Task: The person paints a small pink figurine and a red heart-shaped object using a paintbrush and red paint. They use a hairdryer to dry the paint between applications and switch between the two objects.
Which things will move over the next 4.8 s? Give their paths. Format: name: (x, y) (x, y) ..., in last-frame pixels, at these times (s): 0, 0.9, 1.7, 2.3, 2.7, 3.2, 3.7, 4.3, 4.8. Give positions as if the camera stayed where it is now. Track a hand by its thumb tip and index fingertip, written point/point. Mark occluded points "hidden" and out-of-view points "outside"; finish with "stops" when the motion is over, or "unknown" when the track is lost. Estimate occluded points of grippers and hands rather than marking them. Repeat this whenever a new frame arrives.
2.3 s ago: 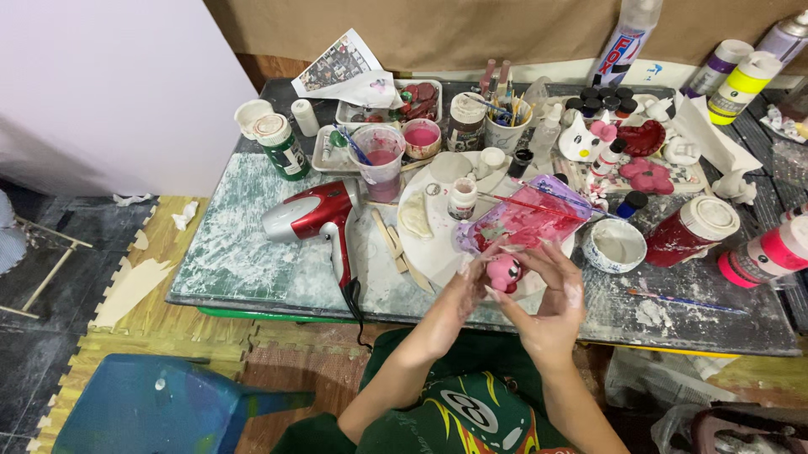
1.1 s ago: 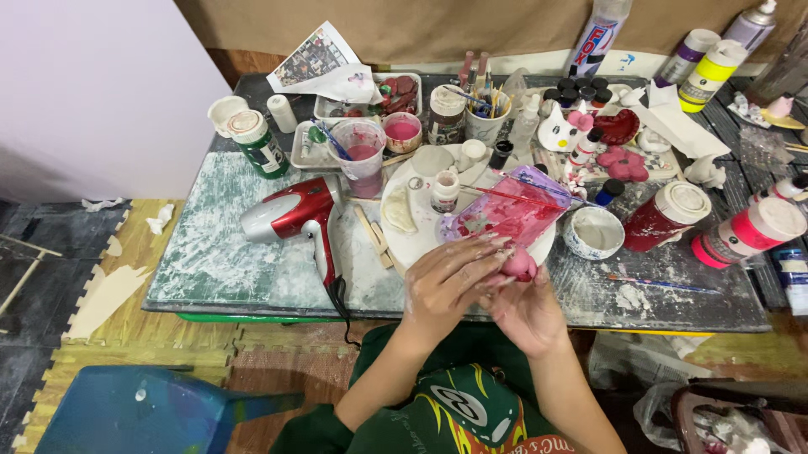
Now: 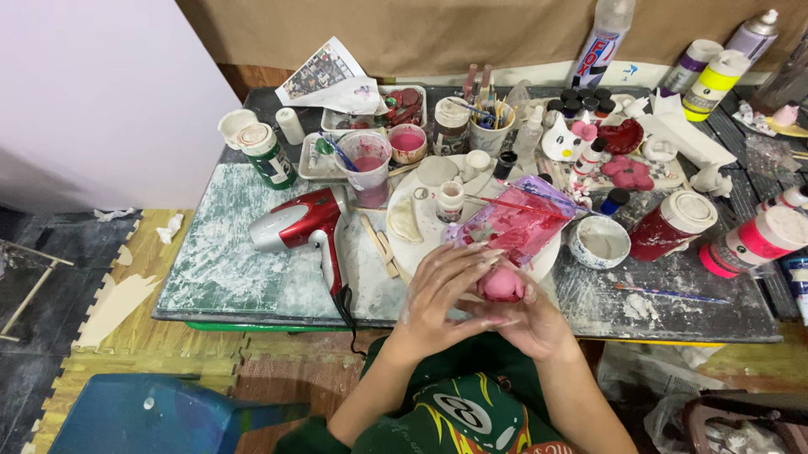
small pink figurine: (501, 284) (439, 243) stops
thin blue paintbrush: (552, 201) (552, 201) (554, 190) (584, 184) (591, 287) (561, 260) (502, 232) (510, 229) (510, 244)
left hand: (498, 322)/(485, 264) (449, 262)/(431, 224) (445, 267)/(437, 231) stops
right hand: (536, 293)/(483, 258) (601, 232)/(609, 220) (565, 197)/(564, 188) (584, 197)/(595, 180) (614, 297)/(587, 255) (555, 249)/(555, 240) (514, 225)/(503, 237) (514, 225)/(503, 234) (508, 238)/(499, 244)

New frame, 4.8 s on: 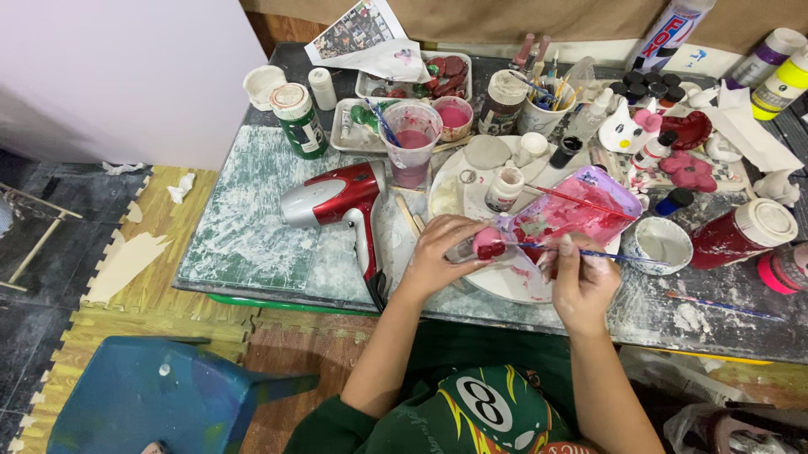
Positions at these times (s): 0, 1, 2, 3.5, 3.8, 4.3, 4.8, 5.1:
thin blue paintbrush: (583, 252) (558, 277) (553, 296) (589, 289) (589, 274) (576, 287) (633, 181) (439, 97)
right hand: (569, 241)/(557, 245) (552, 260)/(543, 264) (540, 271)/(531, 274) (582, 277)/(565, 272) (598, 269)/(578, 268) (559, 270)/(550, 267) (598, 165)/(607, 168) (433, 99)/(448, 87)

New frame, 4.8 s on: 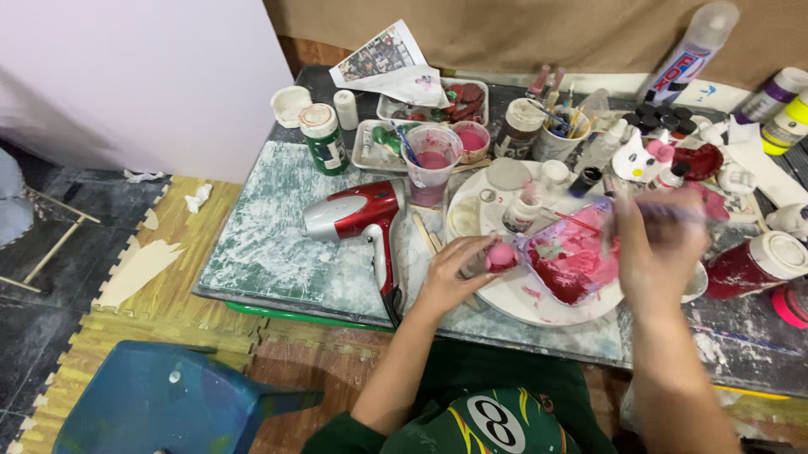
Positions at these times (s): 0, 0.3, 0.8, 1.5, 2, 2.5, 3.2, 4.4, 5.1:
thin blue paintbrush: (656, 211) (464, 121) (439, 134) (437, 123) (437, 130) (439, 130) (439, 134) (695, 223) (776, 226)
right hand: (621, 194)/(629, 197) (458, 122)/(472, 111) (432, 157)/(445, 143) (431, 122)/(442, 114) (431, 156)/(443, 137) (431, 141)/(443, 133) (430, 154)/(443, 140) (687, 214)/(694, 218) (791, 210)/(767, 222)

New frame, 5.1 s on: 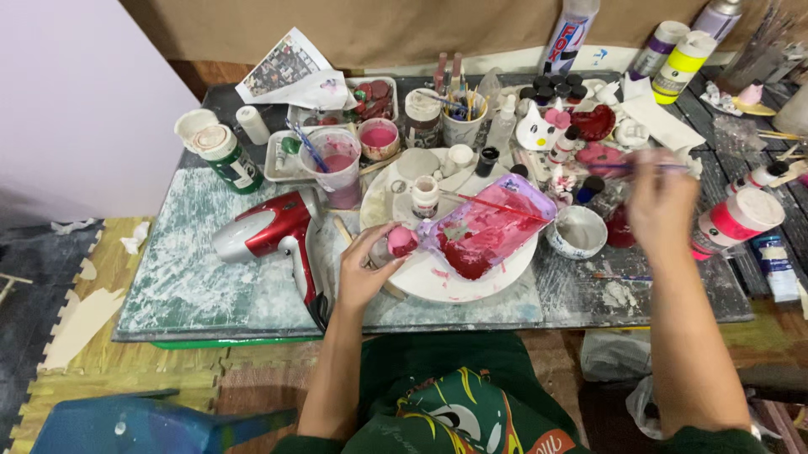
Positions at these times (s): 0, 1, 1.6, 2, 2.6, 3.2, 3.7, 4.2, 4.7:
thin blue paintbrush: (638, 168) (522, 273) (516, 270) (529, 266) (523, 263) (559, 268) (491, 299) (483, 300) (473, 295)
right hand: (644, 151)/(631, 165) (522, 272)/(524, 271) (516, 272)/(519, 271) (524, 262)/(524, 261) (530, 263)/(532, 263) (550, 262)/(547, 257) (500, 305)/(499, 299) (486, 296)/(490, 295) (482, 294)/(482, 293)

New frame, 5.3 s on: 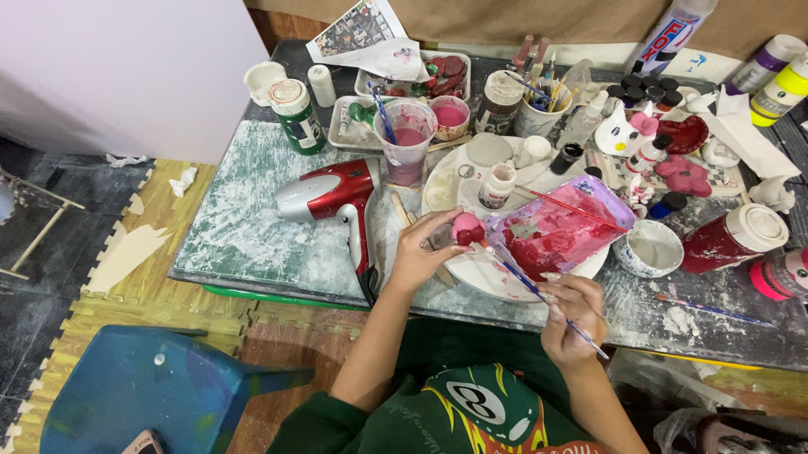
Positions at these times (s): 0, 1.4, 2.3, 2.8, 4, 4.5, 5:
thin blue paintbrush: (545, 300) (539, 289) (546, 289) (545, 285) (605, 283) (608, 253) (609, 264)
left hand: (466, 250)/(458, 211) (468, 251)/(458, 214) (467, 251)/(458, 213) (467, 252)/(457, 214) (454, 246)/(448, 212) stops
right hand: (554, 299)/(557, 300) (549, 290)/(551, 293) (547, 286)/(552, 285) (547, 285)/(553, 287) (644, 294)/(642, 290) (620, 276)/(625, 272) (618, 279)/(628, 286)

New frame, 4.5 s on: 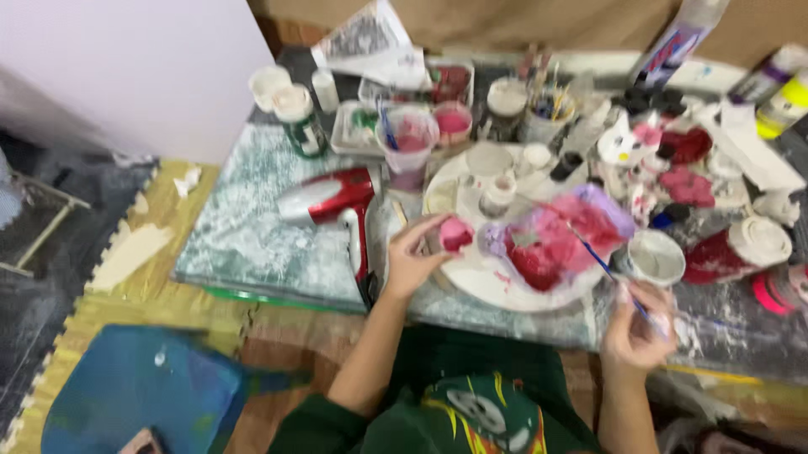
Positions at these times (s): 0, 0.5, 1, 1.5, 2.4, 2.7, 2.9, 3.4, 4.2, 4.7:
small pink figurine: (454, 235) (456, 229) (324, 265) (199, 308) (407, 265) (555, 254) (552, 266) (516, 259) (469, 265) (469, 265)
thin blue paintbrush: (609, 271) (610, 282) (560, 276) (560, 276) (560, 276) (560, 276) (560, 276) (560, 276) hidden hidden
red and silver hairdryer: (336, 197) (336, 197) (336, 197) (336, 197) (702, 184) outside (779, 275) (652, 240) (579, 255) (507, 246)
left hand: (458, 260)/(444, 220) (461, 260)/(445, 224) (367, 280)/(347, 247) (277, 305)/(244, 288) (395, 270)/(382, 245) (491, 251)/(481, 220) (489, 264)/(473, 234) (481, 261)/(461, 233) (456, 286)/(442, 243) (414, 237)/(427, 213)
right hand: (620, 295)/(625, 292) (619, 298)/(629, 306) (535, 343)/(578, 281) (344, 261)/(370, 225) (625, 306)/(607, 247) (703, 321)/(692, 304) (698, 322)/(703, 313) (627, 297)/(673, 290) (584, 313)/(625, 295) (546, 304)/(573, 263)

